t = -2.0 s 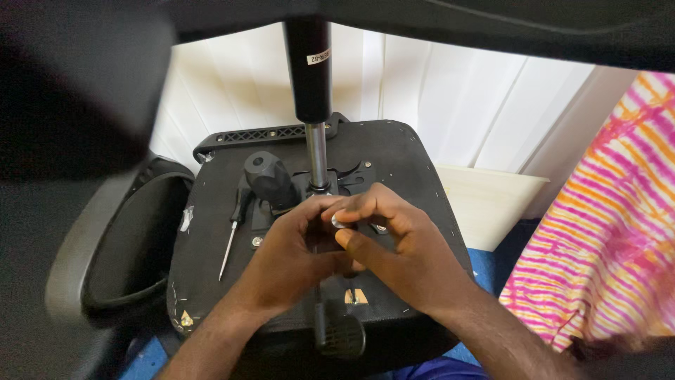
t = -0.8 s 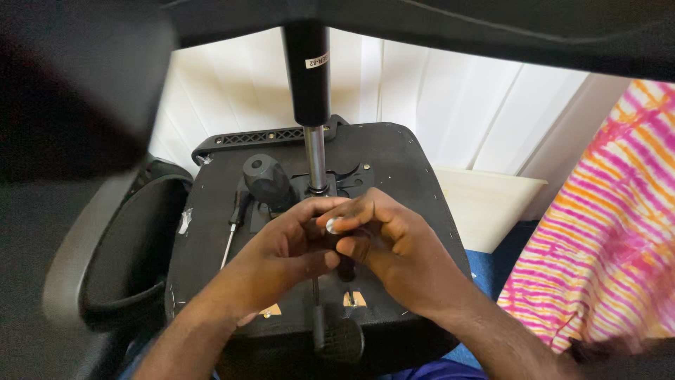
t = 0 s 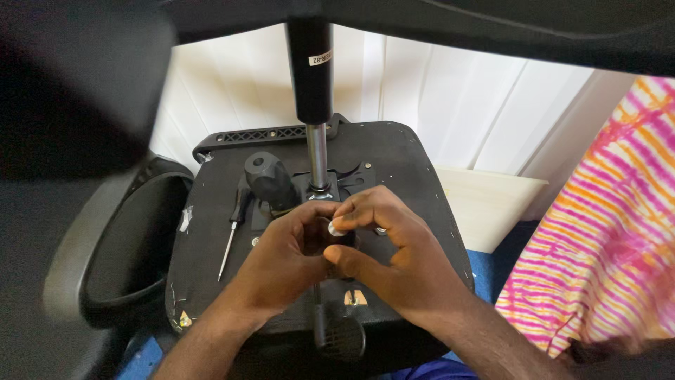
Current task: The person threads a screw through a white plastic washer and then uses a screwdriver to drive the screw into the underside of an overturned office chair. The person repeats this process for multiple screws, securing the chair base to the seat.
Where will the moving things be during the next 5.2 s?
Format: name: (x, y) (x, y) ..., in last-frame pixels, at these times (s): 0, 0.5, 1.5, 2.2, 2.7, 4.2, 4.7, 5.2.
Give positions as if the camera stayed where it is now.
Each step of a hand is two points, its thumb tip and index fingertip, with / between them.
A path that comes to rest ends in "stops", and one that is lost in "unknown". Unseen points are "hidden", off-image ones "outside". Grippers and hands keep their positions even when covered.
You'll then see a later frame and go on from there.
dark-handled screwdriver with silver end cap: (342, 242) (344, 238) (342, 251) (339, 236) (340, 263) (352, 234) (347, 258) (347, 254)
left hand: (350, 260)/(350, 221) (359, 262)/(357, 226) (347, 261)/(354, 217) (364, 257)/(351, 211) (339, 261)/(346, 201) (369, 254)/(353, 218) (355, 259)/(361, 209) (346, 265)/(355, 212)
right hand: (333, 257)/(342, 231) (326, 250)/(344, 230) (351, 235)/(345, 235) (321, 251)/(344, 232) (337, 249)/(333, 237) (329, 244)/(358, 227) (342, 245)/(350, 233) (355, 237)/(349, 237)

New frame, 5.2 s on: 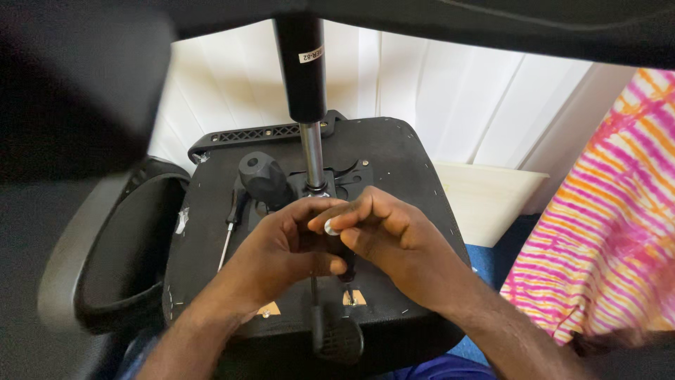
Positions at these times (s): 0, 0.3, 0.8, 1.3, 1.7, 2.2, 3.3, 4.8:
dark-handled screwdriver with silver end cap: (341, 251) (340, 256) (336, 235) (345, 259) (340, 256) (338, 243) (336, 260) (345, 228)
left hand: (340, 263)/(348, 209) (348, 263)/(348, 212) (354, 265)/(349, 221) (341, 254)/(354, 240) (333, 268)/(349, 225) (345, 266)/(346, 216) (339, 259)/(349, 213) (360, 248)/(350, 216)
right hand: (348, 234)/(342, 234) (336, 246)/(335, 232) (317, 248)/(339, 230) (342, 244)/(344, 229) (344, 243)/(338, 232) (327, 258)/(335, 236) (327, 248)/(328, 230) (324, 242)/(348, 217)

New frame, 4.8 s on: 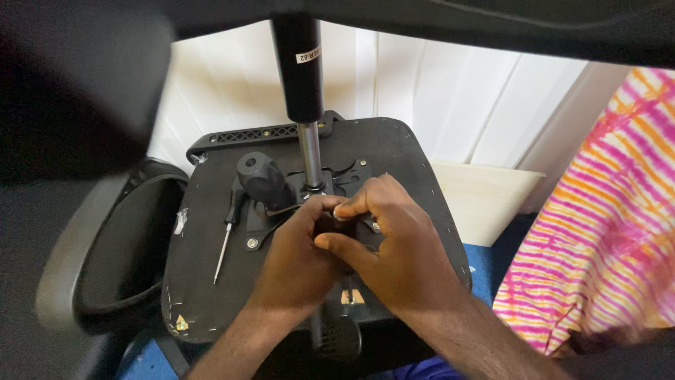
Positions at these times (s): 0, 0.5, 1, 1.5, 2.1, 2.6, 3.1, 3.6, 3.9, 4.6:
dark-handled screwdriver with silver end cap: (344, 228) (338, 230) (348, 249) (343, 249) (340, 228) (343, 255) (338, 248) (335, 233) (329, 238) (343, 257)
left hand: (359, 248)/(349, 216) (354, 252)/(355, 211) (339, 249)/(351, 202) (346, 257)/(351, 208) (355, 254)/(353, 206) (337, 249)/(351, 206) (339, 256)/(346, 210) (355, 252)/(349, 210) (353, 261)/(360, 229) (337, 255)/(350, 231)
right hand: (323, 243)/(347, 218) (330, 240)/(335, 219) (350, 234)/(349, 222) (345, 236)/(348, 223) (325, 241)/(343, 222) (342, 243)/(341, 227) (348, 231)/(337, 226) (317, 248)/(337, 220) (320, 251)/(330, 228) (345, 236)/(336, 226)

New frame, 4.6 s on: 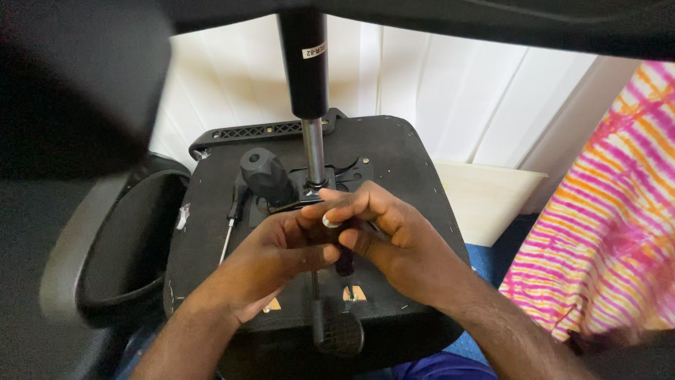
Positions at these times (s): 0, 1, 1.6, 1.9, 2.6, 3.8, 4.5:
dark-handled screwdriver with silver end cap: (342, 253) (341, 228) (337, 254) (337, 249) (338, 227) (336, 231) (341, 225)
left hand: (336, 251)/(349, 227) (355, 255)/(343, 229) (327, 259)/(343, 196) (335, 256)/(344, 199) (355, 252)/(349, 212) (344, 249)/(347, 204) (355, 255)/(354, 200)
right hand: (344, 232)/(335, 223) (325, 240)/(344, 221) (341, 243)/(328, 230) (346, 234)/(336, 225) (319, 240)/(337, 219) (332, 246)/(337, 222) (329, 236)/(345, 217)

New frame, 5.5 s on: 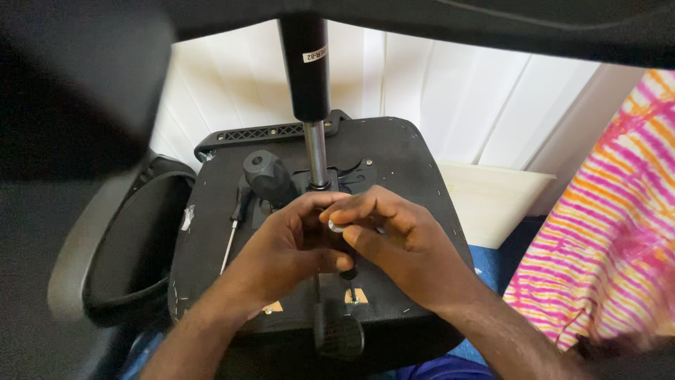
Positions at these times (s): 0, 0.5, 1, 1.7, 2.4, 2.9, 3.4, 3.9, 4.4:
dark-handled screwdriver with silver end cap: (344, 249) (344, 224) (349, 244) (345, 247) (346, 231) (346, 258) (341, 253) (349, 234) (340, 232)
left hand: (346, 260)/(354, 205) (359, 251)/(348, 215) (350, 251)/(351, 196) (350, 252)/(353, 204) (362, 256)/(355, 211) (336, 261)/(353, 206) (344, 261)/(353, 214) (355, 254)/(355, 227) (362, 249)/(341, 223)
right hand: (349, 232)/(341, 224) (333, 242)/(348, 217) (345, 228)/(350, 214) (345, 246)/(345, 226) (328, 242)/(352, 223) (346, 246)/(340, 233) (349, 241)/(342, 232) (331, 244)/(349, 223) (320, 245)/(346, 225)

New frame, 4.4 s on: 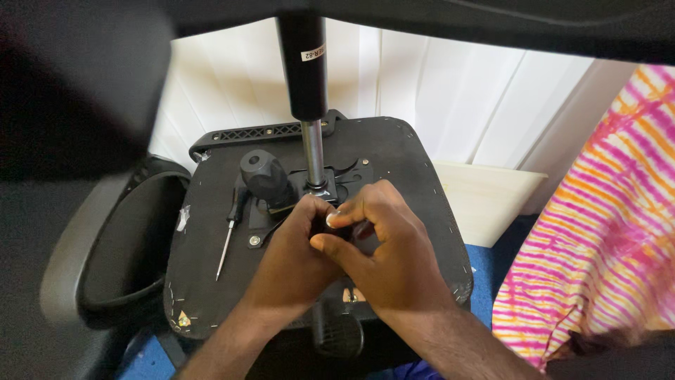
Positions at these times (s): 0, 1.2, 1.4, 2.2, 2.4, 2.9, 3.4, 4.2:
dark-handled screwdriver with silver end cap: (339, 232) (345, 249) (343, 233) (348, 245) (347, 237) (343, 227) (352, 256) (347, 253)
left hand: (361, 248)/(340, 223) (342, 255)/(350, 206) (345, 254)/(356, 224) (361, 259)/(335, 236) (358, 257)/(337, 232) (360, 256)/(339, 242) (339, 246)/(342, 218) (353, 267)/(358, 222)
right hand: (319, 245)/(345, 225) (340, 245)/(350, 228) (323, 250)/(352, 227) (346, 235)/(354, 223) (339, 237)/(347, 221) (329, 237)/(345, 223) (355, 240)/(361, 230) (354, 238)/(354, 234)

